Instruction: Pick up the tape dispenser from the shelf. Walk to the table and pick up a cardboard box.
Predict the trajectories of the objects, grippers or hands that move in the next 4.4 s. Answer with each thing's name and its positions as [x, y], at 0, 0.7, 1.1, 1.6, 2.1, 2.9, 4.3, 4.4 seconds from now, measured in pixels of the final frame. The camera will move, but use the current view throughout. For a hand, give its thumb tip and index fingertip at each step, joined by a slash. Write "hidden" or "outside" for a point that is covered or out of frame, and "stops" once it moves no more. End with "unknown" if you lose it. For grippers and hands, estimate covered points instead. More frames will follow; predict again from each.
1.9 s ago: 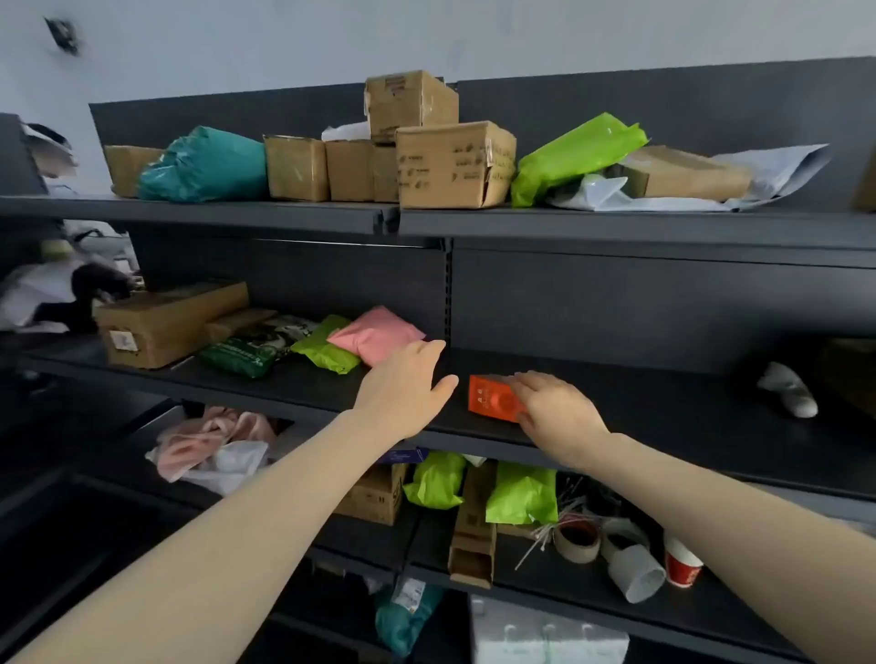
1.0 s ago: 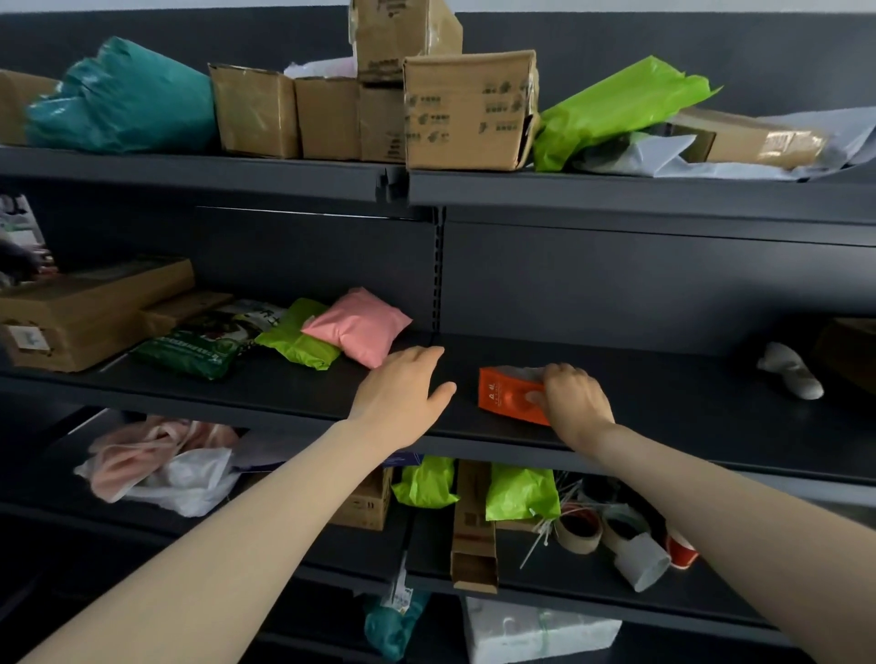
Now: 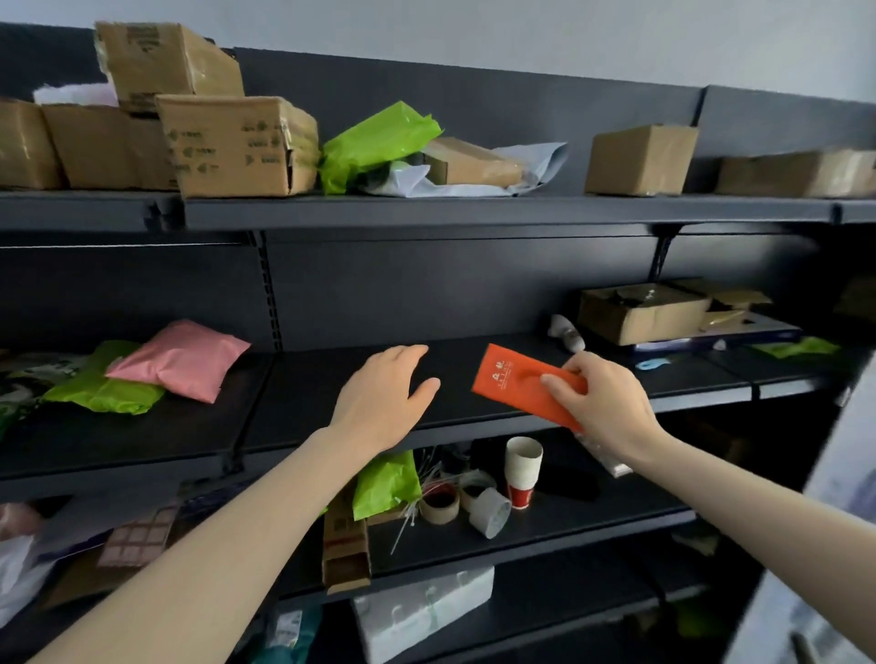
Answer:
orange tape dispenser: [530, 386] outside outside hidden hidden hidden hidden hidden
left hand: [436, 371]/[426, 335] [749, 420]/[729, 377] outside outside unknown
right hand: [546, 371]/[563, 377] outside outside unknown

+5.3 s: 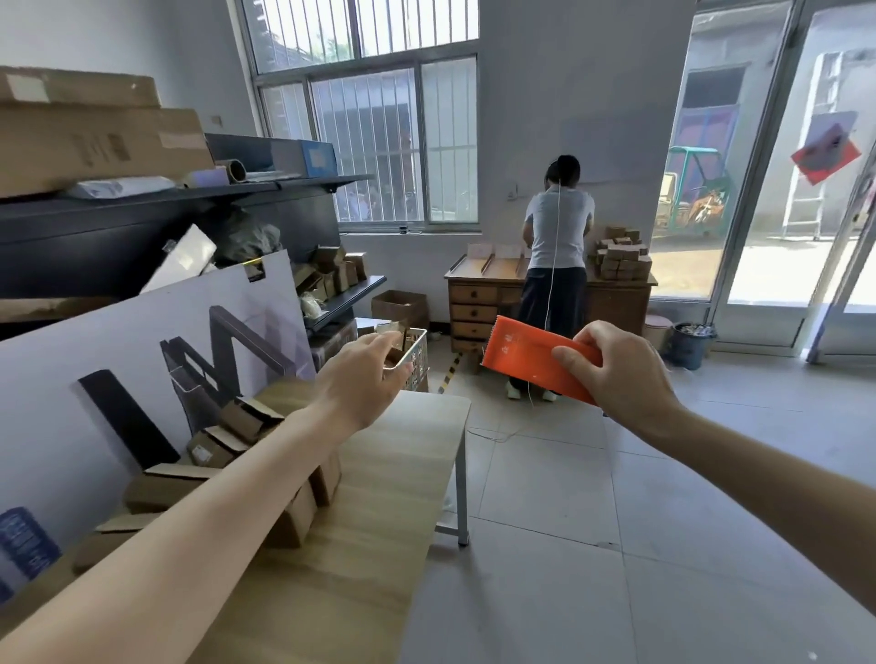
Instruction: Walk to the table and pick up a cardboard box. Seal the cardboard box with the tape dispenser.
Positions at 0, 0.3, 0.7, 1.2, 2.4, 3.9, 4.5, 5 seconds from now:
orange tape dispenser: [541, 359] [522, 331] [508, 297] [456, 299] [313, 310] [285, 370] [308, 378] [314, 381]
plain closed cardboard box: [326, 472] [326, 472] [326, 472] [326, 472] [326, 472] [326, 472] [292, 453] [306, 449]
left hand: [408, 357]/[397, 324] [413, 340]/[401, 313] [416, 311]/[398, 291] [380, 321]/[358, 308] [242, 343]/[215, 336] [263, 434]/[239, 439] [308, 437]/[290, 444] [340, 441]/[305, 441]
right hand: [552, 346]/[572, 348] [533, 318]/[546, 320] [517, 284]/[524, 284] [462, 288]/[467, 288] [317, 300]/[322, 302] [288, 361]/[296, 362] [310, 368]/[316, 370] [316, 373]/[323, 374]

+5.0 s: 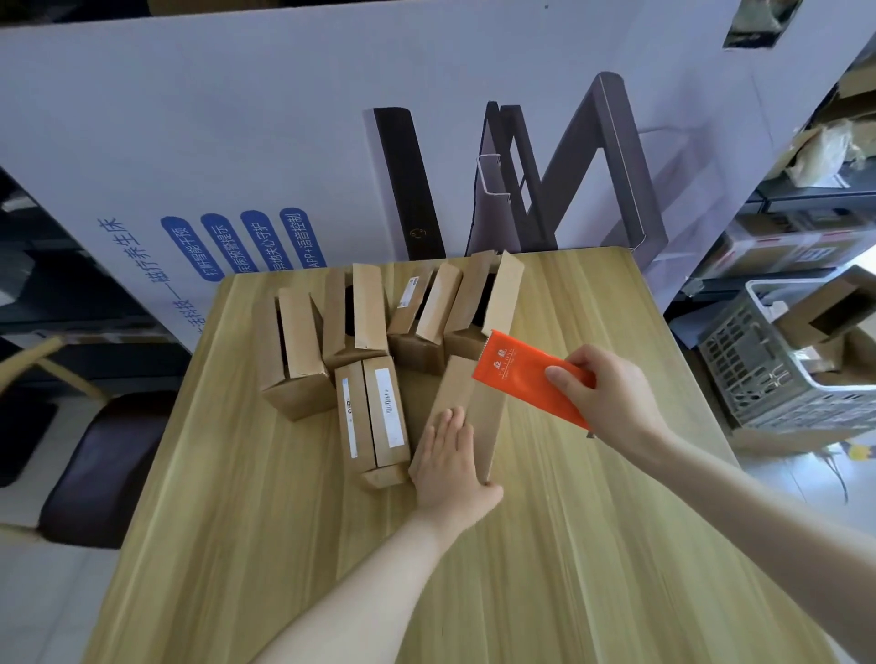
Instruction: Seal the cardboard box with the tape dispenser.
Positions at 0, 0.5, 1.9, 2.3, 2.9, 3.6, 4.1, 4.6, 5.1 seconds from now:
orange tape dispenser: [534, 378] [522, 404] [474, 453] [462, 456] [465, 461] [469, 468] [505, 485] stops
plain closed cardboard box: [463, 422] [463, 499] [454, 512] stops
left hand: [494, 477]/[468, 415] [411, 539]/[462, 496] [402, 441]/[410, 441] [399, 447]/[408, 452] [393, 444]/[402, 452] [376, 443]/[385, 454] [353, 462]/[355, 483] [363, 484]/[367, 510] [379, 488]/[383, 504]
right hand: [553, 366]/[566, 378] [536, 389]/[550, 397] [481, 436]/[495, 440] [474, 508]/[476, 430] [477, 432]/[496, 452] [473, 443]/[499, 456] [510, 460]/[534, 473] [493, 461]/[523, 466] [488, 457]/[519, 460]

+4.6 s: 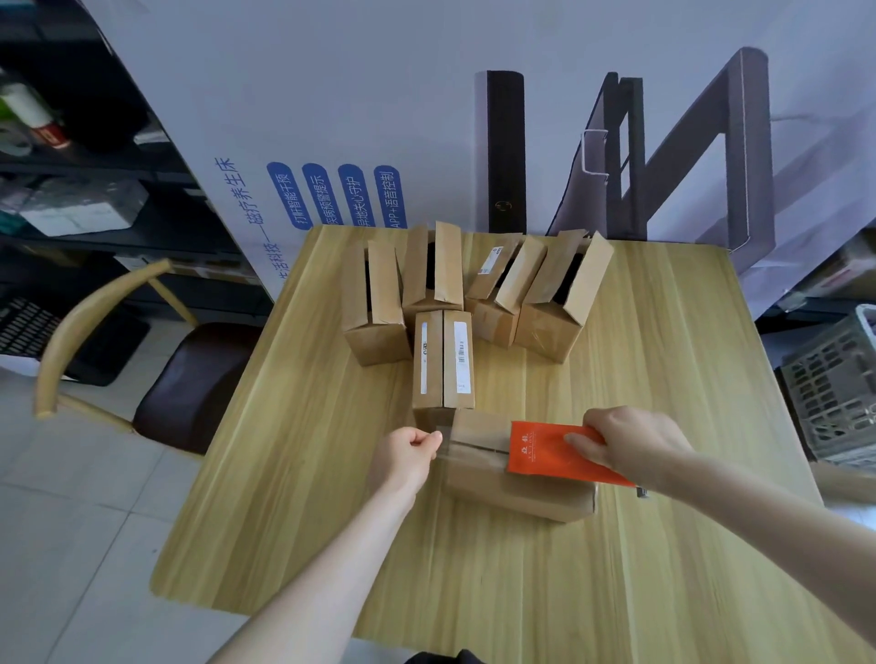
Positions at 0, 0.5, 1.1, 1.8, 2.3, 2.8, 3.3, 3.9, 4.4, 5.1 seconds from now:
orange tape dispenser: [571, 453] [567, 453] [565, 454] [595, 458] [635, 473] [602, 480] [607, 483] [646, 500] [659, 505] [627, 472]
plain closed cardboard box: [520, 468] [520, 468] [522, 469] [525, 462] [531, 464] [510, 454] [510, 454] [519, 456] [519, 455] [511, 454]
left hand: [432, 430]/[433, 453] [445, 437]/[446, 452] [465, 437]/[483, 406] [501, 449]/[493, 408] [507, 450]/[499, 405] [527, 424]/[523, 389] [534, 429]/[523, 395] [534, 430]/[522, 396] [534, 429]/[523, 397] [533, 428]/[521, 418]
right hand: [567, 428]/[594, 439] [560, 425]/[589, 434] [563, 424]/[591, 436] [593, 432]/[620, 446] [635, 444]/[661, 458] [608, 459]/[630, 481] [618, 464]/[633, 479] [658, 483]/[674, 498] [670, 489]/[686, 502] [611, 432]/[639, 452]

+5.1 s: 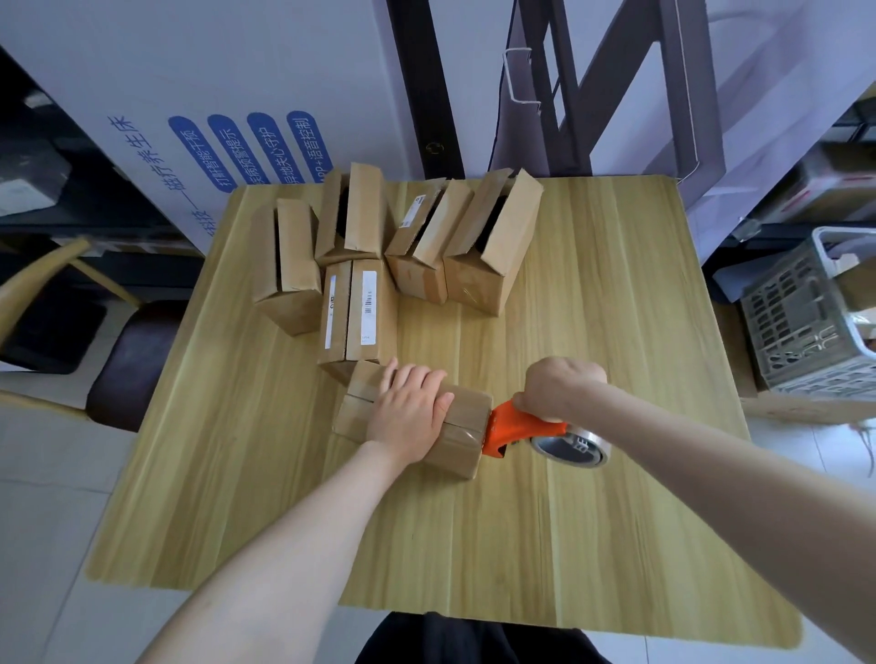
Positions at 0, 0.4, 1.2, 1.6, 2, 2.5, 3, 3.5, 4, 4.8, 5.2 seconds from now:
orange tape dispenser: [537, 426] [548, 422] [535, 394] [535, 403] [510, 400] [501, 399] [503, 407] [496, 407] [505, 416] [488, 411] [495, 409]
plain closed cardboard box: [412, 419] [420, 437] [436, 487] [437, 477] stops
left hand: [446, 388]/[441, 378] [447, 401]/[428, 401] [468, 429]/[467, 389] [432, 359]/[446, 358] [435, 352]/[456, 367] [435, 367]/[439, 364] [436, 372]/[437, 369] [435, 384]/[433, 374] [437, 393]/[438, 379] [413, 370]/[417, 371] [404, 370]/[411, 369]
right hand: [522, 386]/[547, 405] [556, 391]/[578, 417] [558, 371]/[574, 407] [559, 386]/[568, 416] [533, 381]/[545, 405] [523, 380]/[534, 400] [526, 389]/[537, 410] [517, 398]/[533, 408] [536, 391]/[536, 422] [507, 389]/[523, 405] [508, 388]/[530, 407]

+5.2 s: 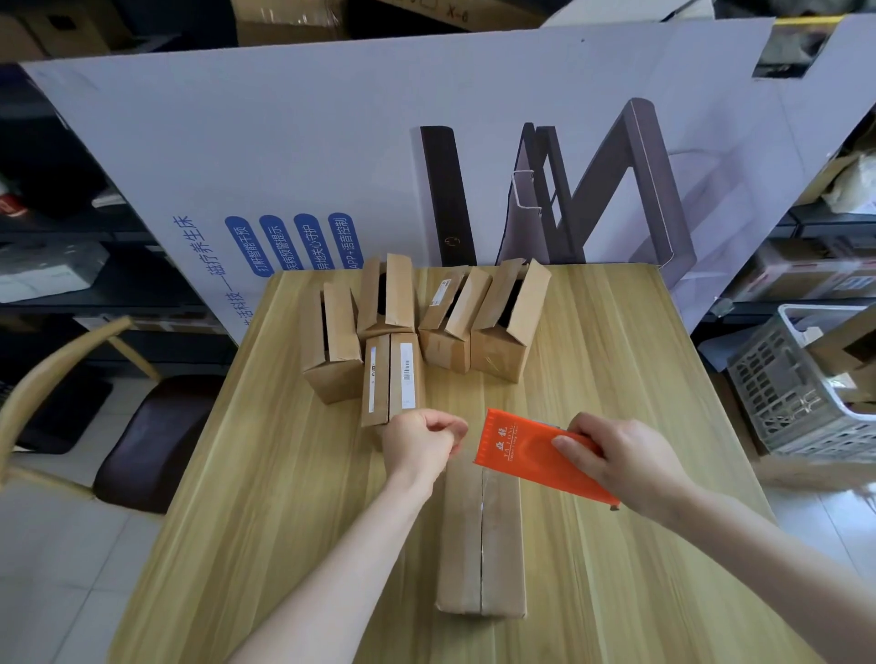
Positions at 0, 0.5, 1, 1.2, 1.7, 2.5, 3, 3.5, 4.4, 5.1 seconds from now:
orange tape dispenser: [545, 456] [569, 458] [595, 454] [584, 448] [576, 447] [571, 454] [558, 482] [546, 514] stops
plain closed cardboard box: [482, 534] [482, 534] [482, 534] [482, 534] [482, 534] [482, 534] [452, 514] [426, 499] stops
left hand: [457, 426]/[464, 424] [436, 423]/[441, 421] [444, 435]/[447, 433] [441, 441]/[444, 435] [443, 442]/[444, 440] [451, 454]/[438, 456] [446, 443]/[437, 430] [459, 434]/[444, 434] stops
right hand: [556, 436]/[575, 454] [578, 437]/[601, 457] [596, 432]/[621, 447] [580, 426]/[606, 440] [568, 422]/[592, 434] [568, 429]/[592, 447] [561, 455]/[585, 478] [563, 499]/[576, 523] [568, 501]/[584, 506] [566, 499]/[585, 527]

